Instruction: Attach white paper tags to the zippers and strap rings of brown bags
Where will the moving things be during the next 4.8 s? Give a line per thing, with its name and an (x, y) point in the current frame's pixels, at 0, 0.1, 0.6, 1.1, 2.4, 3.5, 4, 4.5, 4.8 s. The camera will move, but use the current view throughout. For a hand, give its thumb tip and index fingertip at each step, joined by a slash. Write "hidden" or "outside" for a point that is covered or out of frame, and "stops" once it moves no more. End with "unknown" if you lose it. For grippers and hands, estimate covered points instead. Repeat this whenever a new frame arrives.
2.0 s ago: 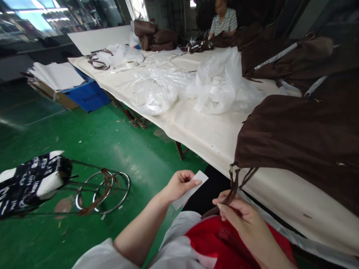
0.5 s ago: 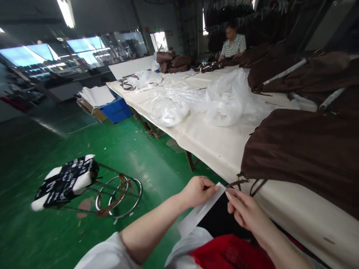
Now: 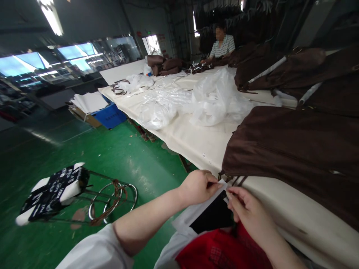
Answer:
brown shoulder bag: (297, 153) (303, 155) (300, 152) (298, 153) (289, 151) hidden hidden (308, 156) (308, 158)
white paper strip: (199, 207) (200, 208) (205, 208) (199, 206) (201, 217) hidden hidden (197, 217) (221, 189)
left hand: (221, 186)/(214, 193) (224, 186)/(218, 193) (224, 181)/(219, 189) (224, 180)/(224, 187) (227, 189)/(226, 197) unknown
right hand: (227, 194)/(225, 191) (232, 190)/(229, 186) (228, 184)/(225, 188) stops

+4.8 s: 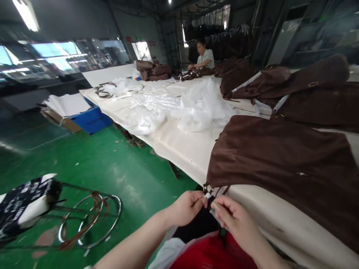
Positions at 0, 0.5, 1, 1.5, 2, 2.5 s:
brown shoulder bag: (280, 161) (277, 157) (273, 157) (274, 159) stops
white paper strip: (208, 194) (206, 197) (178, 229) (175, 238) (185, 256) (171, 211)
left hand: (206, 201)/(207, 211) (205, 201)/(205, 210) (208, 198)/(207, 209) (206, 202)/(204, 207) (210, 205)/(213, 214) (202, 210)/(207, 196)
right hand: (215, 203)/(214, 213) (207, 201)/(209, 210) (210, 206)/(209, 211) (203, 199)/(205, 207) (206, 199)/(210, 204) (211, 193)/(213, 214)

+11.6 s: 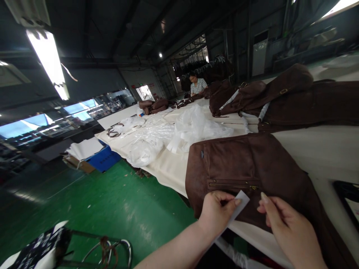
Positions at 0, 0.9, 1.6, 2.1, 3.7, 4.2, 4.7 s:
brown shoulder bag: (247, 176) (246, 173) (243, 173) (239, 174) (228, 176) (230, 176) (237, 177)
white paper strip: (238, 205) (226, 215) (249, 193) (247, 193) (223, 234) (216, 234) (218, 241)
left hand: (240, 201)/(241, 206) (248, 191)/(248, 193) (251, 211)/(250, 193) (250, 211)/(250, 200) (242, 197)/(247, 204) (249, 198)/(248, 205) (244, 203)/(247, 213)
right hand: (262, 199)/(261, 208) (252, 194)/(250, 205) (248, 194)/(248, 200) (252, 190)/(252, 205) outside outside (270, 213)/(275, 226)

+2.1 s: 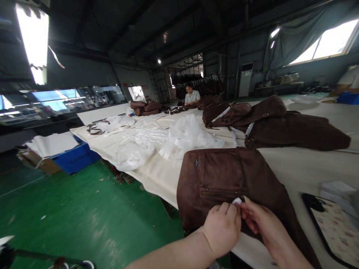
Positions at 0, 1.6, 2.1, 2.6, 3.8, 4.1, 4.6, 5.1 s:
brown shoulder bag: (230, 183) (220, 185) (222, 185) (228, 186) (231, 183) (232, 184) (231, 187) (232, 188)
white paper strip: (237, 202) (213, 244) (207, 244) (209, 251) (217, 260) (218, 258) (239, 209) (242, 211)
left hand: (240, 219)/(240, 209) (232, 205)/(236, 213) (238, 207)/(237, 213) (234, 212)/(236, 221) (239, 211)/(237, 220) (233, 207)/(232, 214) (236, 215)/(237, 215) (236, 227)/(237, 215)
right hand: (242, 198)/(241, 213) outside outside (257, 220)/(260, 232) (237, 213)/(240, 222) (235, 211)/(240, 222) (246, 210)/(245, 220) (240, 213)/(243, 227)

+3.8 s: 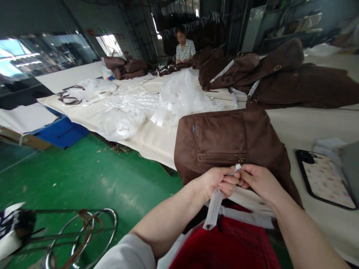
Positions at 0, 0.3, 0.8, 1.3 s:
white paper strip: (214, 207) (214, 205) (237, 168) (238, 169)
left hand: (236, 169)/(236, 177) (231, 166)/(230, 173) (234, 173)/(234, 173) (231, 182)/(233, 173)
right hand: (234, 171)/(236, 178) (232, 170)/(236, 177) (244, 168)/(241, 176) (238, 171)/(238, 182)

